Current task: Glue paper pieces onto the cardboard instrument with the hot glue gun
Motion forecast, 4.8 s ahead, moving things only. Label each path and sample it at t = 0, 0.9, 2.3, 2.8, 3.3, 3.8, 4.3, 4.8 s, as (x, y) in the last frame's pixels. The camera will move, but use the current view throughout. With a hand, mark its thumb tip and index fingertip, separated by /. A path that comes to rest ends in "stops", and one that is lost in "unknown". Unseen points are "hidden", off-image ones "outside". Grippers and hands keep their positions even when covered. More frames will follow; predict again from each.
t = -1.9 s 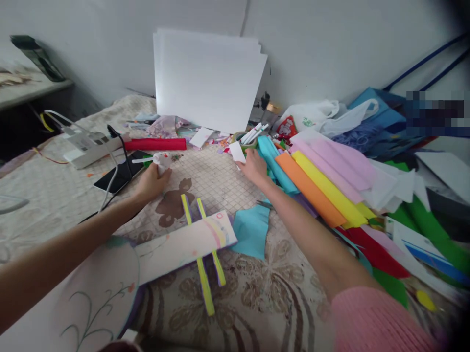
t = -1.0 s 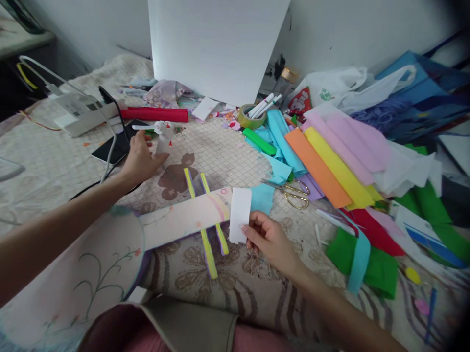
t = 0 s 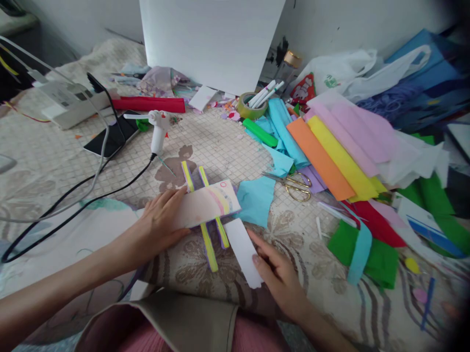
left hand: (187, 224)/(190, 188) (187, 225)/(192, 190) (201, 224)/(206, 190) (201, 229)/(214, 224) (205, 230)/(218, 228) (205, 231)/(218, 229) (203, 230)/(218, 228) (202, 230)/(212, 225)
right hand: (255, 256)/(247, 231) (258, 260)/(251, 230) (252, 260)/(245, 233) (252, 258)/(244, 232) (251, 265)/(246, 234) (251, 264)/(246, 233) (250, 267)/(246, 234) (254, 251)/(244, 228)

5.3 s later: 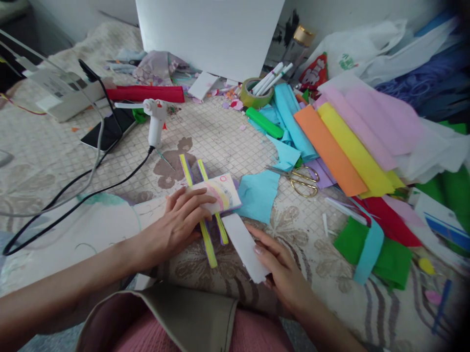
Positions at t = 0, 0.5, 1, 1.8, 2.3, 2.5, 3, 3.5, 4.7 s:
white paper strip: (246, 246) (245, 245) (246, 246) (244, 247) (248, 244) (249, 243) (253, 241) (257, 235) (277, 181)
left hand: (201, 226)/(211, 221) (202, 233)/(213, 227) (207, 239)/(222, 232) (206, 241)/(221, 232) (201, 238)/(230, 234) (203, 240)/(229, 234) (200, 238)/(230, 233) (208, 239)/(228, 226) (258, 162)/(253, 161)

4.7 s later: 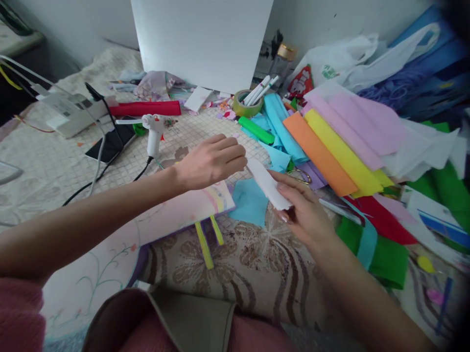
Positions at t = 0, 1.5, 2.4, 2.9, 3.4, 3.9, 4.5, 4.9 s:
white paper strip: (268, 185) (262, 175) (245, 186) stops
painted cardboard lute: (122, 240) (122, 240) (122, 240) (125, 236) (115, 238) (104, 240) (103, 260) (127, 245)
left hand: (245, 168)/(242, 167) (222, 221)/(234, 224) (217, 224)/(231, 227) (178, 225)/(183, 187) (170, 226)/(178, 193) (180, 209)/(178, 172) (195, 202)/(192, 165) (203, 191)/(196, 157)
right hand: (275, 186)/(266, 175) (265, 205)/(257, 190) (257, 210)/(249, 197) (244, 224)/(233, 202) (243, 220)/(236, 201) (244, 190)/(229, 190) (237, 186)/(232, 188) (238, 176)/(235, 172)

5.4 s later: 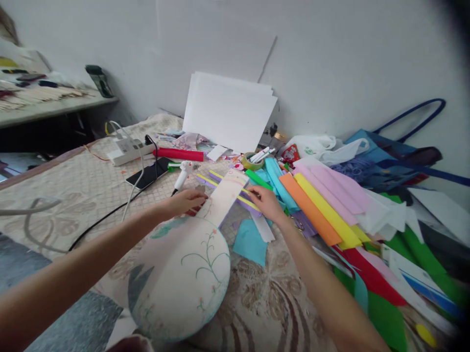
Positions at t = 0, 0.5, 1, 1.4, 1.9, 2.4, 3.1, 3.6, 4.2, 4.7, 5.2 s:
painted cardboard lute: (195, 241) (203, 239) (204, 235) (208, 237) stops
gold-handled scissors: (297, 226) (297, 226) (297, 226) (297, 226) (297, 226) (297, 226) (297, 226) (297, 226) (297, 226) (297, 226) (287, 226)
left hand: (209, 200)/(209, 201) (204, 198)/(201, 201) (200, 188)/(203, 184) (204, 188)/(209, 186) (201, 200)/(202, 203) (200, 222)/(205, 218) (199, 224)/(205, 217) (199, 224)/(205, 217) (199, 224)/(205, 217) (199, 224)/(205, 217) (202, 221)/(206, 215)
right hand: (248, 194)/(244, 194) (246, 193)/(243, 195) (252, 197)/(246, 191) (258, 215)/(249, 209) (257, 238)/(249, 227) (247, 234)/(239, 224) (238, 227)/(230, 214) (241, 237)/(233, 221) (238, 237)/(229, 226) (234, 223)/(233, 229) (288, 229)/(291, 227)

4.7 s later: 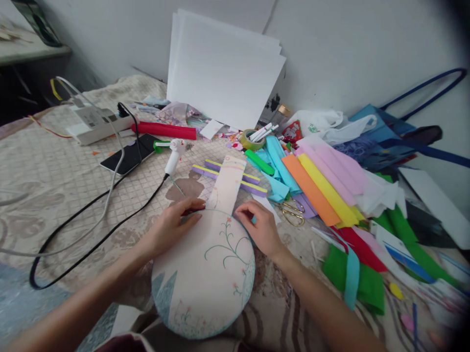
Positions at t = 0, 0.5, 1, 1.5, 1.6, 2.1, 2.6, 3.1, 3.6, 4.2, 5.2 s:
gold-handled scissors: (289, 209) (289, 210) (312, 215) (261, 224) (260, 222) (259, 221) (257, 218) (257, 218) (263, 221) (264, 238) (295, 236)
left hand: (199, 214)/(204, 206) (203, 211)/(206, 204) (201, 210)/(206, 203) (199, 211)/(205, 207) (199, 211)/(205, 207) (199, 213)/(204, 208) (198, 212)/(204, 207) (199, 213)/(205, 208) (200, 213)/(205, 208) (212, 209)/(214, 202) (254, 229)/(265, 211)
right hand: (239, 212)/(238, 218) (290, 211)/(292, 210) (310, 227)/(311, 215) (263, 233)/(268, 227) (262, 233)/(267, 226) (261, 231)/(268, 225) (260, 225)/(267, 219) (259, 224)/(267, 219) (261, 233)/(270, 225) (264, 245)/(269, 243) (288, 240)/(291, 240)

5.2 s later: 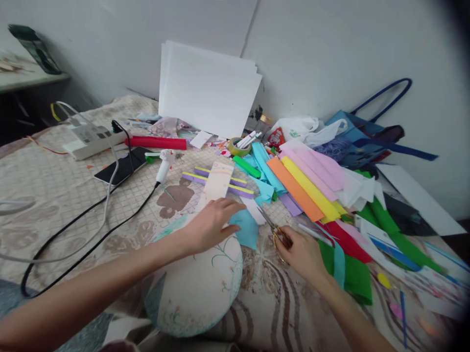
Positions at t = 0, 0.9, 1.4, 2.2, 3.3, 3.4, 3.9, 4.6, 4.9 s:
painted cardboard lute: (206, 242) (206, 242) (200, 231) (199, 230) (200, 228) (200, 228) (205, 215) stops
gold-handled scissors: (275, 230) (271, 219) (269, 213) stops
left hand: (238, 226)/(247, 209) (189, 216)/(193, 209) (187, 217)/(192, 208) (190, 206)/(195, 190) (193, 199)/(198, 186) (191, 201)/(196, 188) (197, 194)/(203, 182) (183, 204)/(190, 196) (175, 209)/(183, 201)
right hand: (275, 237)/(278, 238) (250, 199)/(252, 191) (240, 192)/(241, 188) (230, 195)/(229, 184) (232, 200)/(231, 187) (230, 203)/(230, 191) (229, 192)/(229, 184) (239, 213)/(230, 205) (244, 211)/(236, 205)

